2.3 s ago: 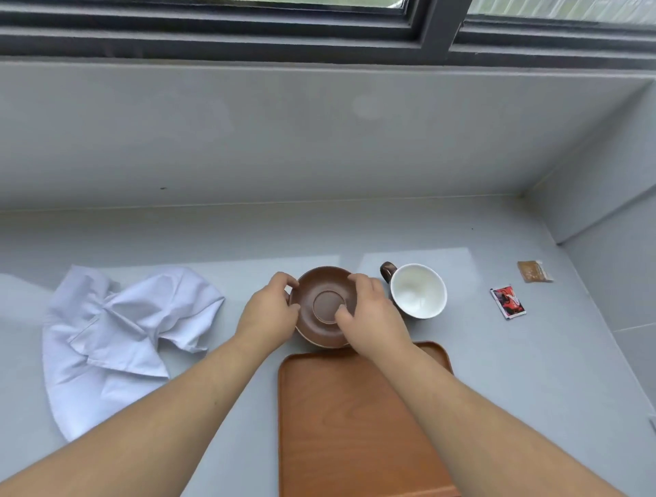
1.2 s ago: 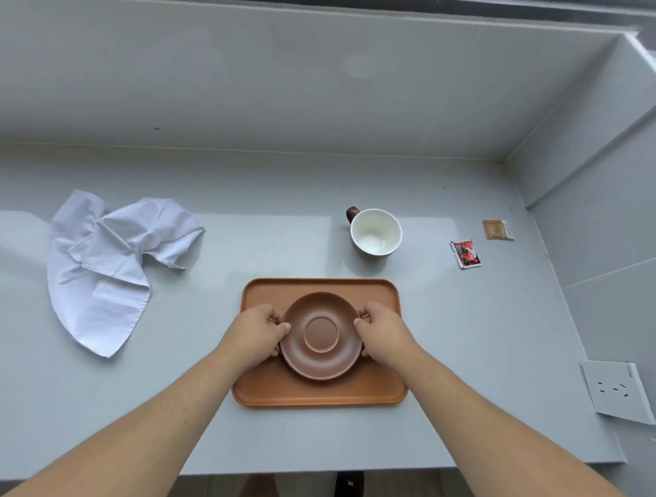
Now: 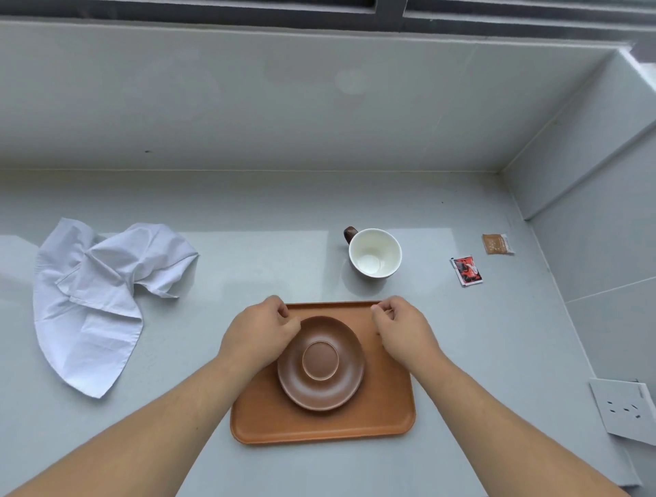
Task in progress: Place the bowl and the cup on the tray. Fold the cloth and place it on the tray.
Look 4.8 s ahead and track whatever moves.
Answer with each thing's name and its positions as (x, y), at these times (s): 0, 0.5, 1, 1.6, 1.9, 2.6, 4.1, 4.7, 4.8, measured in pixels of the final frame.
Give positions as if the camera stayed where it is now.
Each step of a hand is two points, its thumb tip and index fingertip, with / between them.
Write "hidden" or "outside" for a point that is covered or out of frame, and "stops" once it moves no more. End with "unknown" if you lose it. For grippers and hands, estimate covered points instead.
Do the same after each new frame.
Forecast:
brown cup with white interior: (374, 254) (371, 256) (332, 328) (321, 360) (320, 361) (322, 340) stops
white cloth: (100, 291) (100, 291) (100, 291) (100, 291) (100, 291) (122, 277) (69, 205) (55, 130) (30, 109)
left hand: (294, 318)/(285, 319) (331, 261)/(325, 243) (296, 308)/(299, 316) (281, 347)/(283, 359) (270, 355)/(262, 352) (135, 307)/(102, 307) outside outside outside
right hand: (376, 307)/(376, 313) (396, 268)/(387, 262) (362, 329)/(344, 321) (346, 353)/(333, 348) (337, 345)/(343, 331) (142, 292)/(152, 273) outside outside outside

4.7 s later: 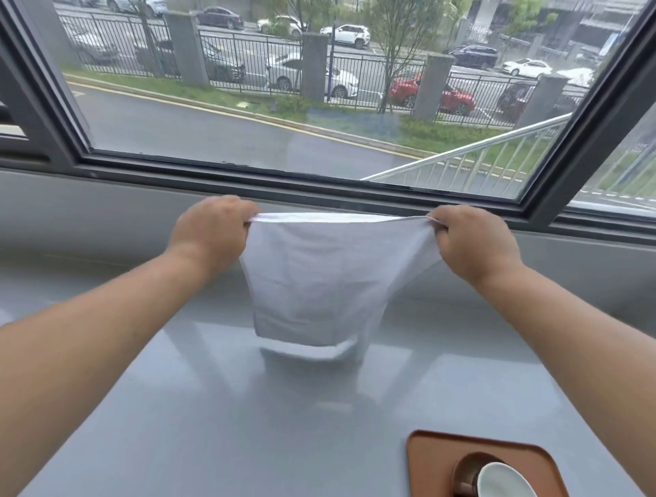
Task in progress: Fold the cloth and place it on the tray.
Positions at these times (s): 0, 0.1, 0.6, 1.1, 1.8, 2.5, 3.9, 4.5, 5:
white cloth: (328, 279) (330, 270) (326, 407) (294, 473) (287, 427) (288, 432) (286, 421) (278, 412) (348, 412)
left hand: (246, 219)/(253, 222) (242, 209)/(256, 206) (172, 460)/(225, 431) (185, 460)/(174, 473) (204, 395)/(191, 391) (211, 466)/(211, 471) (200, 420)/(199, 427) (209, 395)/(197, 402) (350, 407)/(350, 391)
right hand: (443, 225)/(435, 229) (455, 223)/(444, 225) (443, 471)/(413, 463) (395, 438)/(397, 443) (366, 363)/(369, 356) (378, 427)/(379, 432) (371, 392)/(372, 396) (366, 407)/(371, 409) (366, 422)/(368, 410)

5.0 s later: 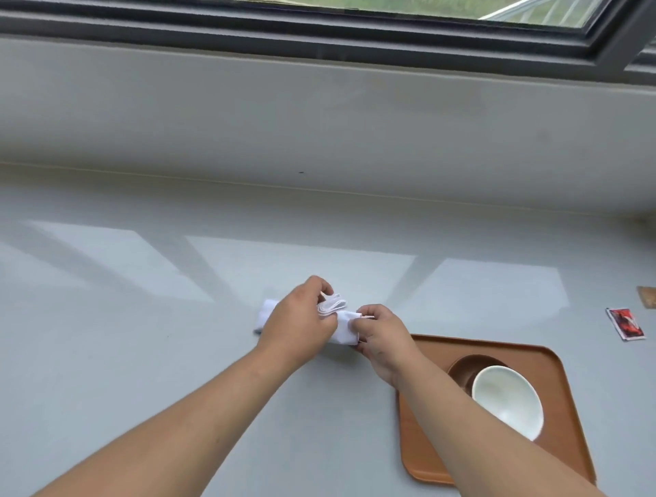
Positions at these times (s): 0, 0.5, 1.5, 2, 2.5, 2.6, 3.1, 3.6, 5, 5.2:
white cloth: (328, 320) (333, 321) (451, 388) (429, 411) (431, 377) (427, 390) (425, 416) (427, 417) (441, 423) (441, 423)
left hand: (330, 314)/(331, 297) (342, 341)/(345, 298) (451, 420)/(451, 407) (421, 435)/(395, 458) (434, 461)/(396, 473) (433, 466)/(394, 476) (431, 464)/(390, 464) (433, 467)/(395, 476) (409, 367)/(394, 390) (486, 333)/(476, 322)
right hand: (351, 329)/(354, 316) (367, 325)/(365, 304) (434, 326)/(437, 320) (413, 346)/(420, 339) (423, 429)/(430, 429) (432, 444)/(436, 447) (428, 348)/(425, 354) (428, 347)/(425, 359) (455, 350)/(452, 356) (534, 328)/(521, 314)

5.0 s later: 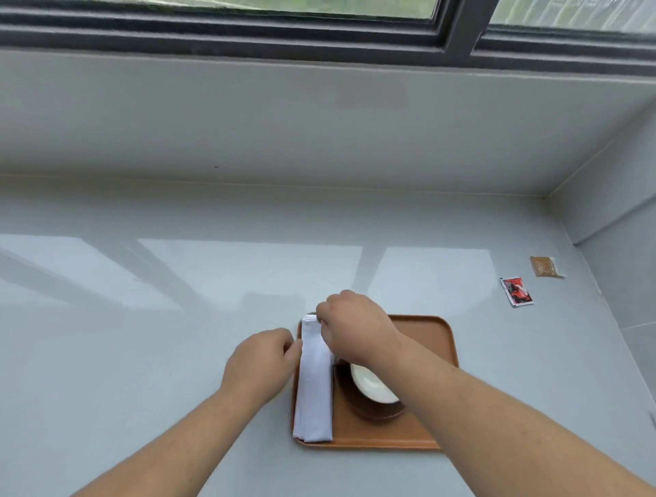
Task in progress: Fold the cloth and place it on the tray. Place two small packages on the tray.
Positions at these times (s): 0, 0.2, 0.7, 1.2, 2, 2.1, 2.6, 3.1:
small red packet: (517, 291) (517, 291) (517, 291) (522, 290) (425, 321) (421, 327) (413, 333) (413, 334)
small tan packet: (546, 266) (546, 266) (546, 266) (541, 263) (450, 325) (446, 329) (436, 329) (438, 333)
left hand: (294, 340)/(278, 362) (364, 303)/(360, 294) (515, 295)/(493, 269) (524, 294)/(505, 276) (428, 325)/(420, 317) (425, 329)/(416, 320) (415, 335)/(396, 316) (415, 332)/(398, 312)
right hand: (335, 320)/(334, 327) (406, 296)/(400, 284) (544, 281)/(545, 263) (540, 264)/(550, 260) (461, 332)/(460, 328) (451, 334)/(454, 329) (443, 328)/(444, 316) (439, 333)/(454, 309)

